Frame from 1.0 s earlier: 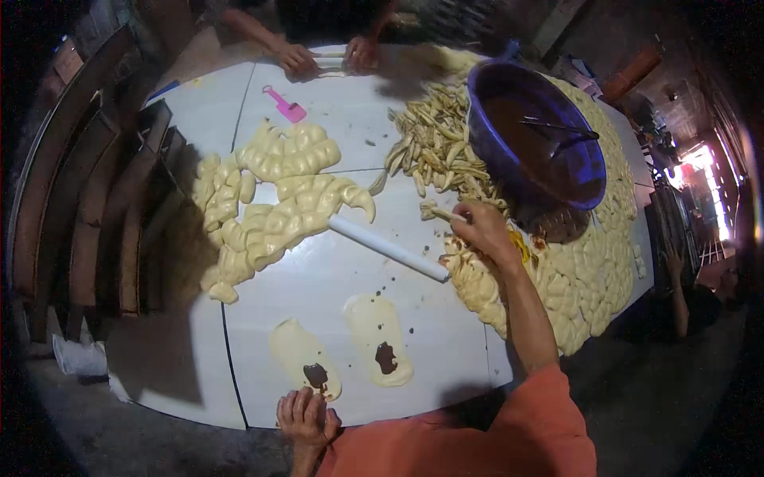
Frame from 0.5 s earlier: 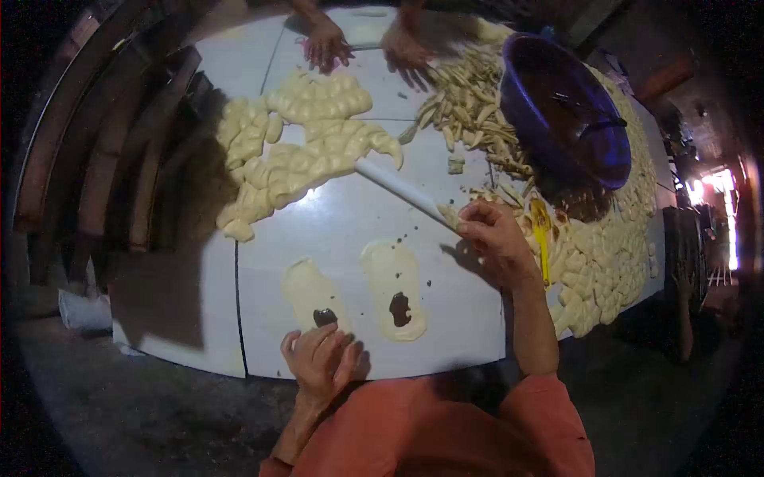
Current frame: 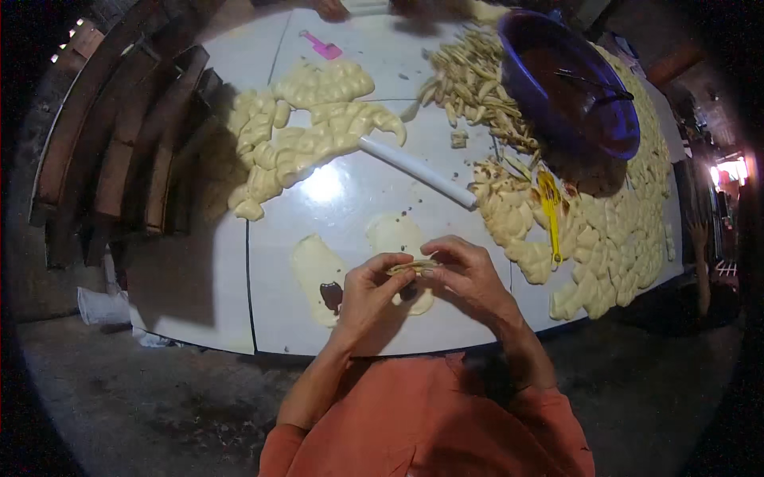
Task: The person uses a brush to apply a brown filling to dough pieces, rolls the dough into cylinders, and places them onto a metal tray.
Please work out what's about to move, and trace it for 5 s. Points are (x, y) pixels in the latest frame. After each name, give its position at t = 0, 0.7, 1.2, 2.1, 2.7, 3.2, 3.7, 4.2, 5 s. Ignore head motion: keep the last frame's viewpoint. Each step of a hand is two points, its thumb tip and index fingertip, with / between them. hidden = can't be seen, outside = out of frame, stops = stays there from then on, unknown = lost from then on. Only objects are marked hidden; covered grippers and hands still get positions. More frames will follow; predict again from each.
long banana slice: (412, 266) (438, 266) (453, 163) (444, 161) stops
small banana slice: hidden hidden hidden (503, 129) (484, 151) (471, 169) (426, 231) (382, 285) (410, 294)
left hand: (413, 280)/(411, 262) (429, 273)/(426, 256) (436, 226)/(428, 206) (397, 258)/(392, 240) (384, 264)/(376, 246) (400, 246)/(392, 222) (412, 240)/(412, 225) (376, 292)/(375, 279) (338, 310)/(333, 292)
right hand: (426, 270)/(424, 250) (437, 270)/(437, 257) (460, 164)/(462, 162) (505, 143)/(508, 134) (497, 154)/(494, 148) (485, 167)/(479, 163) (422, 236)/(418, 226) (392, 282)/(390, 273) (425, 296)/(421, 288)

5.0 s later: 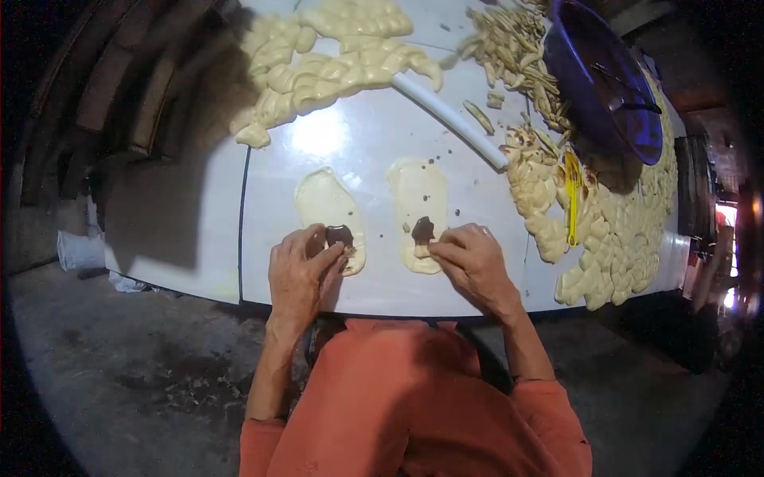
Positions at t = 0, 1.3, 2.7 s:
flattened dough with brown filling: (420, 215) (419, 206) (419, 197)
left hand: (340, 259)/(339, 238) (402, 248)/(399, 241) (406, 236)/(411, 224)
right hand: (438, 255)/(436, 246) (453, 242)/(456, 235) (440, 237)/(436, 222)

